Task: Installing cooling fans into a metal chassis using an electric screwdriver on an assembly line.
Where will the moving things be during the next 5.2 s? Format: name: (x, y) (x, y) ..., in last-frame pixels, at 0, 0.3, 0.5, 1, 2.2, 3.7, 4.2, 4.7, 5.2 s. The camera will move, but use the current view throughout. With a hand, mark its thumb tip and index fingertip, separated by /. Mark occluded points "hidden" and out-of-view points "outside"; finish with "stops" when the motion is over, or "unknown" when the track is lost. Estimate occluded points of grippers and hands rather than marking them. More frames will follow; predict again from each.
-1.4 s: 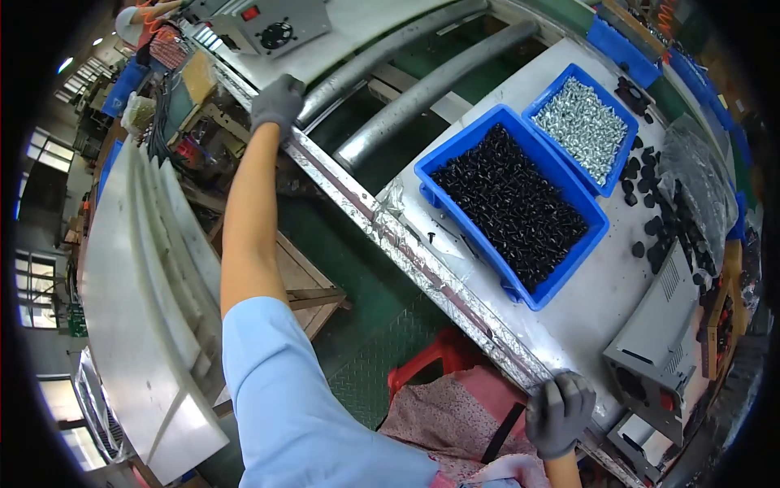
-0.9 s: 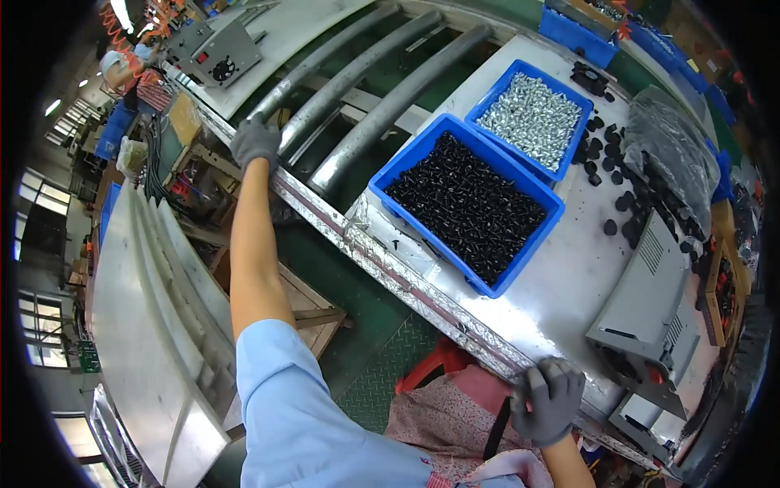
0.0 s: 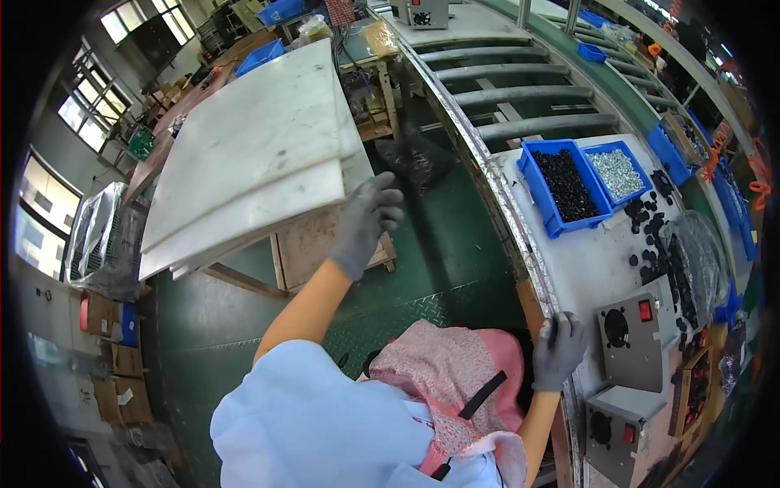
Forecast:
large white plastic board: (250, 146) (250, 146) (241, 139) (243, 133) (373, 171) (522, 85) (517, 77) (533, 97) (596, 120)
left hand: (377, 186)/(393, 182) (348, 182)/(344, 173) (324, 147)/(316, 135) (387, 86)/(410, 99) (481, 329)/(486, 343) (495, 144)/(483, 118) (487, 125)/(481, 106) (506, 133)/(495, 124) (645, 312)/(676, 300)
right hand: (550, 324)/(561, 316) (553, 326)/(562, 319) (551, 328)/(561, 321) (553, 333)/(562, 326) (514, 282)/(514, 257) (576, 351)/(586, 342) (577, 349)/(586, 341) (572, 345)/(584, 336) (625, 451)/(642, 451)

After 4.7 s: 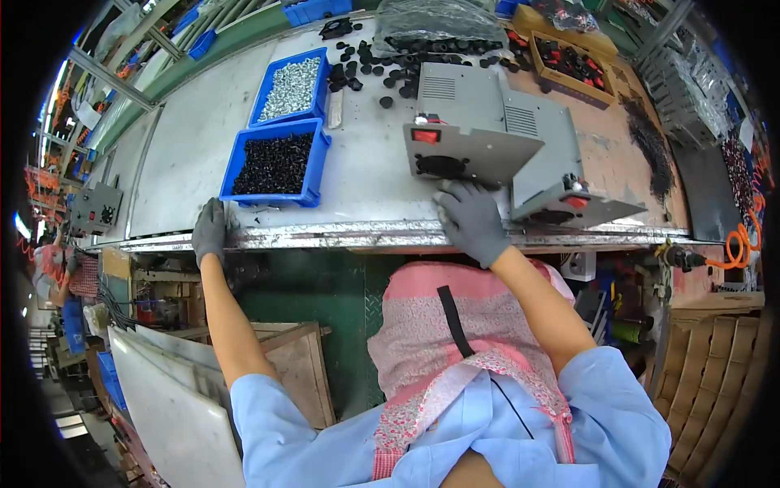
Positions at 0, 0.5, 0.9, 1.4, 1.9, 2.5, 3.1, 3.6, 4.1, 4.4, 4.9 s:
large white plastic board: (195, 152) (204, 129) stops
gray metal chassis with fan: (463, 128) (463, 128) (462, 135) (463, 127) (193, 105) (144, 204) stops
gray metal chassis with fan: (555, 171) (555, 171) (557, 181) (553, 170) (551, 158) (435, 103) (436, 119) (339, 98) (149, 132) (153, 170) (184, 152)
left hand: (217, 199)/(210, 201) (429, 138)/(434, 86) (457, 229)/(476, 214) (448, 207)/(463, 195) (189, 131)/(182, 129) (421, 147)/(428, 106) (443, 164)/(443, 144) (303, 140)/(280, 115) (149, 152)/(143, 140) (164, 163)/(155, 150) (209, 209)/(212, 205)
right hand: (445, 214)/(441, 198) (597, 207)/(610, 188) (578, 286)/(586, 271) (581, 275)/(587, 260) (602, 240)/(608, 233) (502, 186)/(497, 172) (543, 195)/(548, 171) (540, 200)/(538, 177) (549, 199)/(546, 178) (550, 198)/(548, 180) (535, 204)/(539, 185)

